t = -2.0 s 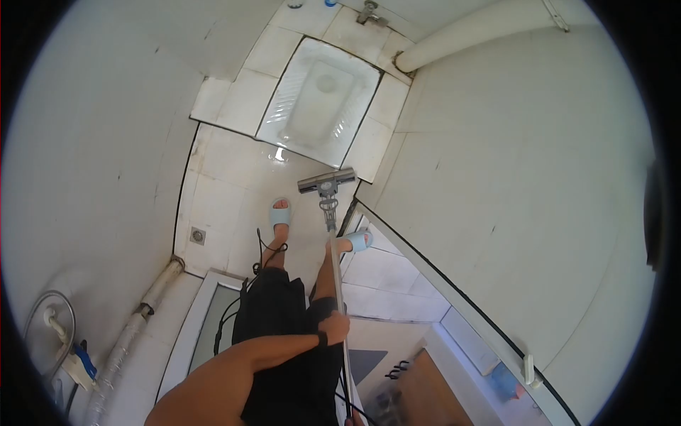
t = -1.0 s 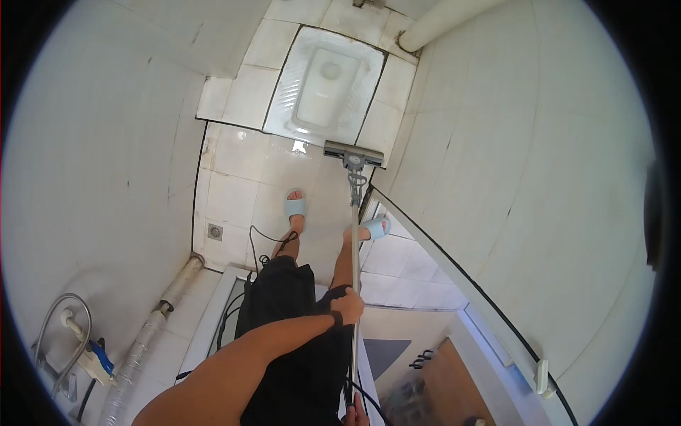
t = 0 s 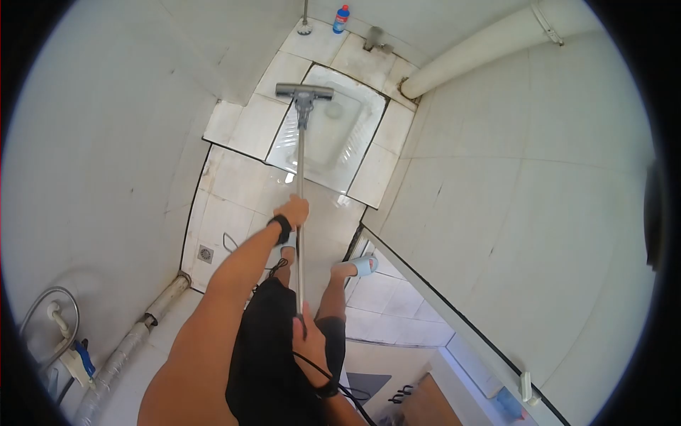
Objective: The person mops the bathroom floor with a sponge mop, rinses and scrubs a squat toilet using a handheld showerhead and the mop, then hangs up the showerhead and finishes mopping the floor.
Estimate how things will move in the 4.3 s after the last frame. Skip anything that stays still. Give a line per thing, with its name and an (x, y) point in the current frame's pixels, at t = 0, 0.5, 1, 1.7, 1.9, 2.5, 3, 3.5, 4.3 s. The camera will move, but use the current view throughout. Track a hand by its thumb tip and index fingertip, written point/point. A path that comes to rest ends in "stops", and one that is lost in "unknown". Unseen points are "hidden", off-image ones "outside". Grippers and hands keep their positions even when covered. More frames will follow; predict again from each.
gray sponge mop with long metal handle: (300, 176) (310, 257) (326, 276) (228, 229) (227, 219) (265, 235) (358, 282) (387, 310) (298, 303)
left hand: (304, 206)/(296, 205) (333, 302)/(322, 299) (346, 323)/(340, 328) (259, 239)/(264, 246) (253, 226)/(255, 229) (322, 273)/(324, 268) (398, 309)/(397, 305) (421, 344)/(421, 341) (347, 316)/(346, 315)
right hand: (298, 321)/(309, 303) (348, 417)/(352, 406) outside/(360, 418) (309, 324)/(303, 306) (297, 297)/(291, 281) (347, 320)/(349, 305) (425, 353)/(425, 342) (440, 384)/(442, 375) (374, 354)/(372, 343)

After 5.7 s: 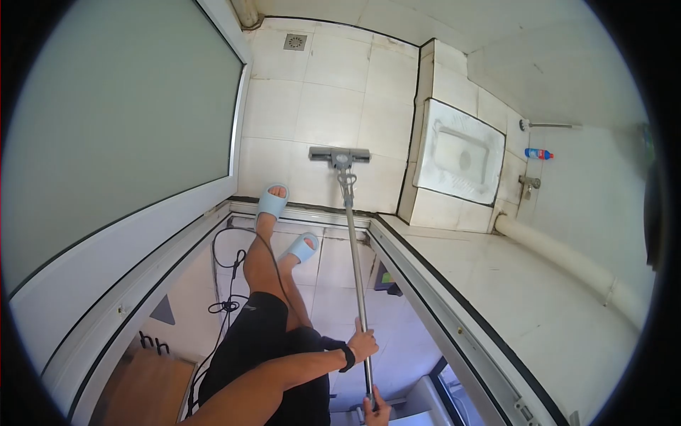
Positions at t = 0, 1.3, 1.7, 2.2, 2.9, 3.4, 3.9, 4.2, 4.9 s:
gray sponge mop with long metal handle: (354, 250) (326, 253) (319, 253) (302, 182) (345, 254) (353, 247) (347, 250) (350, 252) (356, 243)
left hand: (367, 347)/(365, 347) (348, 339)/(355, 332) (340, 348)/(340, 348) (318, 247)/(319, 243) (388, 318)/(384, 317) (378, 294)/(374, 290) (374, 296)/(370, 295) (377, 298)/(374, 296) (376, 276)/(373, 277)
right hand: (369, 398)/(373, 388) (348, 412)/(359, 398) (343, 411)/(350, 399) (318, 343)/(334, 323) outside outside/(440, 420) outside/(425, 425) (438, 424)/(430, 423) outside

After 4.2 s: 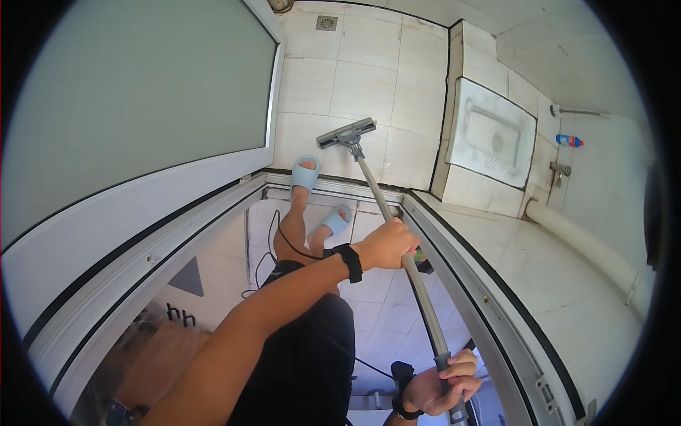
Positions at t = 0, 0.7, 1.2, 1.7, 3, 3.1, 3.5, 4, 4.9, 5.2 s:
gray sponge mop with long metal handle: (383, 206) (389, 189) (336, 130) (408, 125) (497, 153) (492, 148) (464, 176) (396, 255) (423, 180) (451, 145)
left hand: (407, 258)/(404, 256) (406, 234)/(404, 235) (377, 176)/(370, 174) (456, 168)/(439, 167) (473, 212)/(466, 200) (466, 211)/(459, 198) (446, 240)/(443, 229) (374, 320)/(379, 318) (401, 238)/(407, 235) (416, 205)/(434, 195)
right hand: (459, 386)/(450, 385) (476, 400)/(485, 395) (530, 237)/(521, 242) (625, 180)/(610, 196) (598, 255)/(566, 264) (598, 242)/(562, 260) outside/(503, 399) (358, 421)/(375, 409) (373, 315)/(386, 302) (418, 252)/(428, 239)

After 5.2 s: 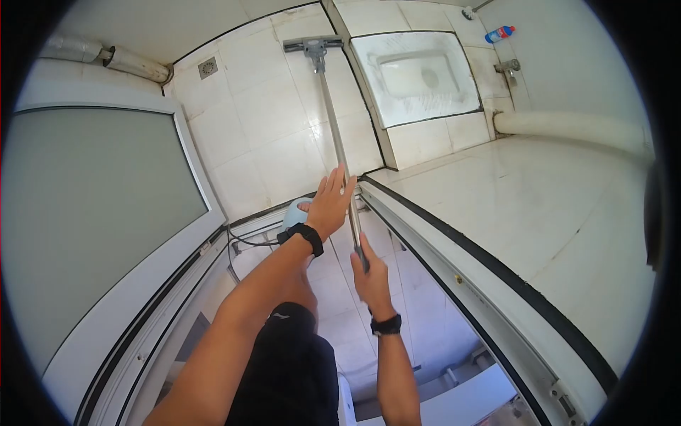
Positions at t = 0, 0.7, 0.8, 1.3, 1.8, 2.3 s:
gray sponge mop with long metal handle: (333, 122) (349, 231) (353, 254) (313, 151) (277, 107) (323, 229)
left hand: (341, 202)/(354, 182) (372, 348)/(371, 347) (380, 367)/(378, 367) (355, 262)/(363, 249) (294, 230)/(302, 208) (365, 323)/(365, 321)
right hand: (355, 256)/(363, 235) (378, 399)/(386, 386) (385, 416)/(392, 403) (368, 313)/(376, 294) (313, 221)/(322, 199) (378, 393)/(386, 377)

